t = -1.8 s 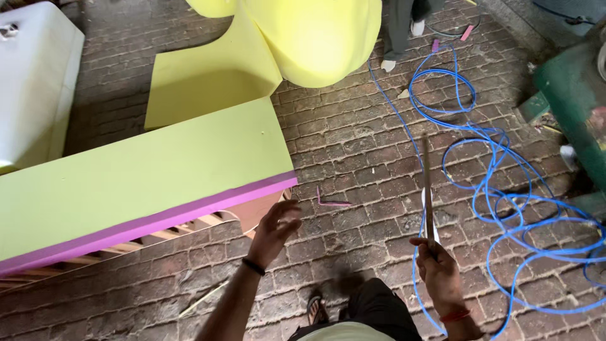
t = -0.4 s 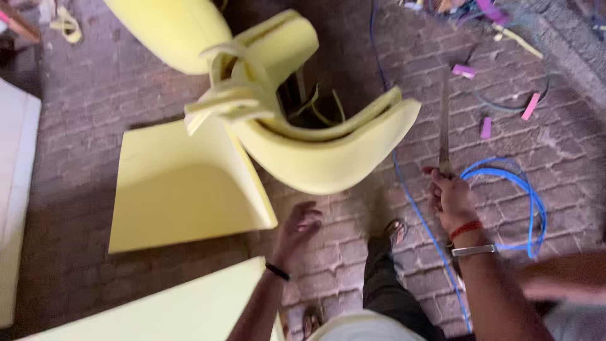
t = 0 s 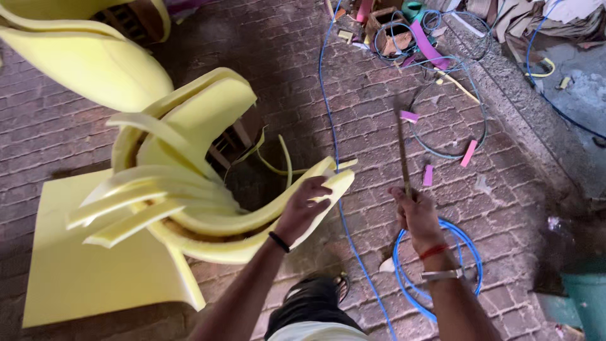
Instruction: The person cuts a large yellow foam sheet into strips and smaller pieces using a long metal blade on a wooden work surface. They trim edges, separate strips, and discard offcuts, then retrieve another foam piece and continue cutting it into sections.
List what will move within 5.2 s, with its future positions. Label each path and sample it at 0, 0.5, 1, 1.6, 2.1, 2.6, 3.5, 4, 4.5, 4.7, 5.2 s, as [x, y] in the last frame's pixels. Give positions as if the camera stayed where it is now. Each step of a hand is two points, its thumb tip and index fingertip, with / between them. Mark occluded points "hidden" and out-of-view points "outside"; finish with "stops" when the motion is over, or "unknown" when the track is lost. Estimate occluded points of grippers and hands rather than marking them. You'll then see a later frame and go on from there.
long metal blade: [402, 152] [398, 36] outside outside outside outside outside outside outside outside outside
left hand: [329, 205]/[324, 181] [320, 81]/[323, 77] outside outside outside outside outside outside outside outside outside
right hand: [395, 191]/[389, 193] [411, 74]/[403, 77] outside outside outside outside outside outside outside outside outside

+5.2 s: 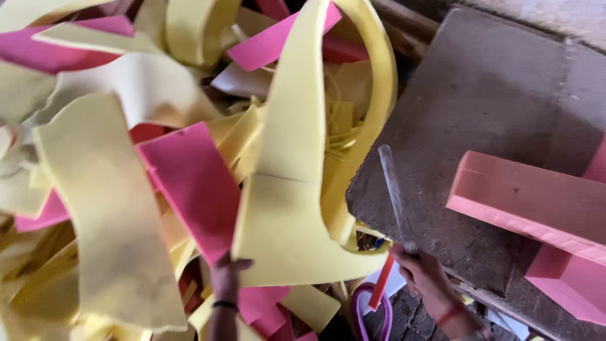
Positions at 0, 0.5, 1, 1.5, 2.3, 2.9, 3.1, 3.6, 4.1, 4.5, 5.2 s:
long metal blade: [397, 201] [338, 120] [255, 179] [329, 167] [287, 137] [286, 209] [277, 206] [349, 258] [478, 217] hidden hidden
large curved yellow foam piece: [279, 218] [216, 313] [213, 310] [189, 310] outside outside outside outside outside outside outside
small pink foam strip: [382, 281] [361, 284] [361, 287] [361, 294] [361, 294] [361, 294] [361, 294] [373, 312] hidden hidden hidden
left hand: [251, 261]/[249, 248] outside [240, 234]/[201, 211] [252, 190]/[247, 157] outside [294, 231]/[279, 232] [293, 239]/[283, 238] [250, 210]/[243, 206] [480, 273]/[447, 228] outside outside
right hand: [396, 250]/[398, 265] [313, 165]/[309, 162] [265, 232]/[256, 229] [330, 213]/[323, 215] [266, 184]/[274, 186] [326, 227]/[319, 244] [320, 228]/[324, 227] [390, 291]/[390, 286] [415, 310]/[406, 297] outside unknown

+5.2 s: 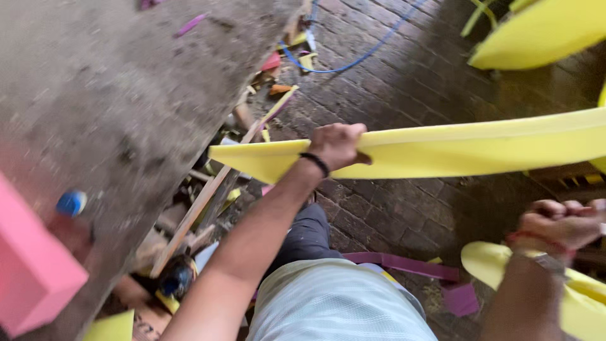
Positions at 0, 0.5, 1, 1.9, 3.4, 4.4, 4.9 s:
long metal blade: hidden [475, 35] outside outside outside outside outside
large curved yellow foam piece: [407, 153] [435, 85] outside outside outside outside outside
left hand: [372, 162]/[358, 139] [437, 89]/[438, 72] outside outside outside outside outside
right hand: [594, 201]/[569, 209] [472, 83]/[489, 57] outside outside outside outside outside

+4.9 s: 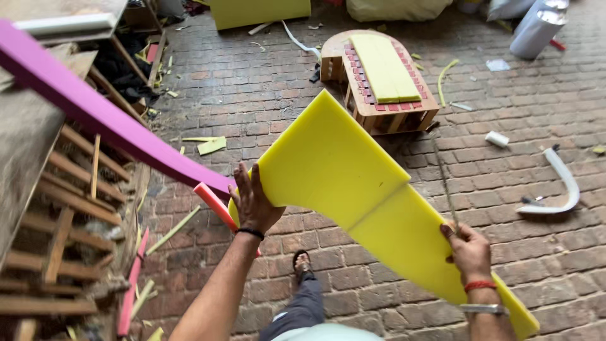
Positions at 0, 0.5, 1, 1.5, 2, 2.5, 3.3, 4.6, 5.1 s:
long metal blade: [445, 185] [402, 95] [378, 68] [372, 54] [369, 64] [362, 85] [364, 94] [365, 82] [353, 78]
large curved yellow foam piece: [341, 170] [343, 79] [336, 41] [341, 31] [345, 48] [339, 66] [340, 74] [340, 61] [341, 56]
small pink foam strip: [220, 208] [275, 140] [252, 32] [288, 13] [308, 30] [298, 47] [295, 51] [291, 46] [291, 46]
left hand: [288, 188]/[256, 152] [300, 91]/[292, 56] [300, 43]/[305, 20] [313, 30]/[320, 16] [321, 47]/[329, 36] [316, 63]/[325, 54] [317, 71]/[325, 61] [351, 75]/[358, 75] [355, 71]/[361, 71]
right hand: [442, 216]/[442, 217] [407, 116]/[412, 122] [381, 72]/[387, 80] [371, 57]/[377, 66] [367, 66]/[371, 72] [359, 87]/[364, 93] [360, 96]/[365, 101] [360, 86]/[364, 91] [354, 83]/[355, 91]

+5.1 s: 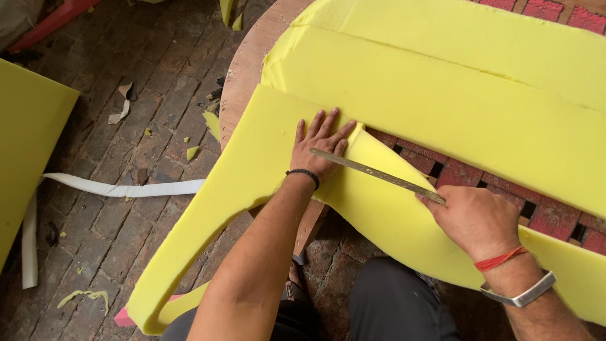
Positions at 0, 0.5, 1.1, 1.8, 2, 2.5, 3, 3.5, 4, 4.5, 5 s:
long metal blade: [377, 174] [419, 155] [347, 183] [355, 180] [354, 180] [352, 178] [334, 199] [312, 261] [483, 245] [493, 234] [503, 224]
large curved yellow foam piece: [265, 147] [265, 143] [271, 146] [271, 146] [271, 146] [271, 146] [271, 146] [271, 146] [271, 146] [271, 146] [255, 135]
tapered yellow foam strip: hidden hidden hidden hidden hidden hidden hidden [466, 233] [470, 229] [559, 242] [503, 206]
left hand: [345, 141]/[353, 123] [343, 138]/[347, 115] [351, 144]/[359, 122] [356, 149]/[367, 126] [356, 149]/[366, 125] [354, 146]/[365, 123] [352, 147]/[361, 123] [349, 147]/[359, 123] [347, 144]/[350, 111] [347, 139]/[350, 109] [345, 124]/[347, 120]
right hand: [419, 200]/[440, 212] [376, 220]/[379, 209] [327, 222]/[347, 197] [338, 220]/[356, 197] [336, 224]/[354, 202] [333, 223]/[352, 201] [320, 234]/[336, 210] [295, 323]/[316, 293] [422, 214]/[432, 228] [599, 294]/[605, 304] [437, 188]/[439, 196]

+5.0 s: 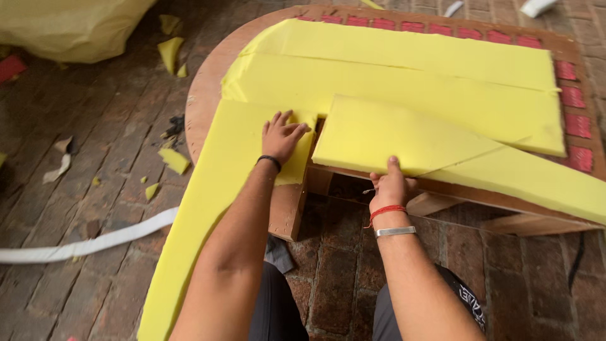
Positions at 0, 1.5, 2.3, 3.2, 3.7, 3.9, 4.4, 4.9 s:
long metal blade: [450, 165] [451, 166] hidden outside outside outside [568, 173] [562, 178]
large curved yellow foam piece: [237, 152] [242, 152] [241, 156] [241, 163] stops
tapered yellow foam strip: [445, 152] [438, 155] [462, 166] [451, 173] [453, 183] stops
left hand: [317, 122]/[316, 123] [314, 144]/[308, 148] [312, 151]/[318, 140] [431, 204]/[423, 162] [530, 213]/[540, 180] [532, 212]/[543, 180] [554, 203]/[553, 176] [554, 203]/[556, 176]
right hand: [398, 154]/[401, 162] [376, 173]/[402, 172] [528, 179]/[522, 190] [537, 190]/[550, 195] [560, 203]/[593, 214] [583, 227]/[592, 221] [570, 216]/[580, 204] [564, 226]/[569, 216]

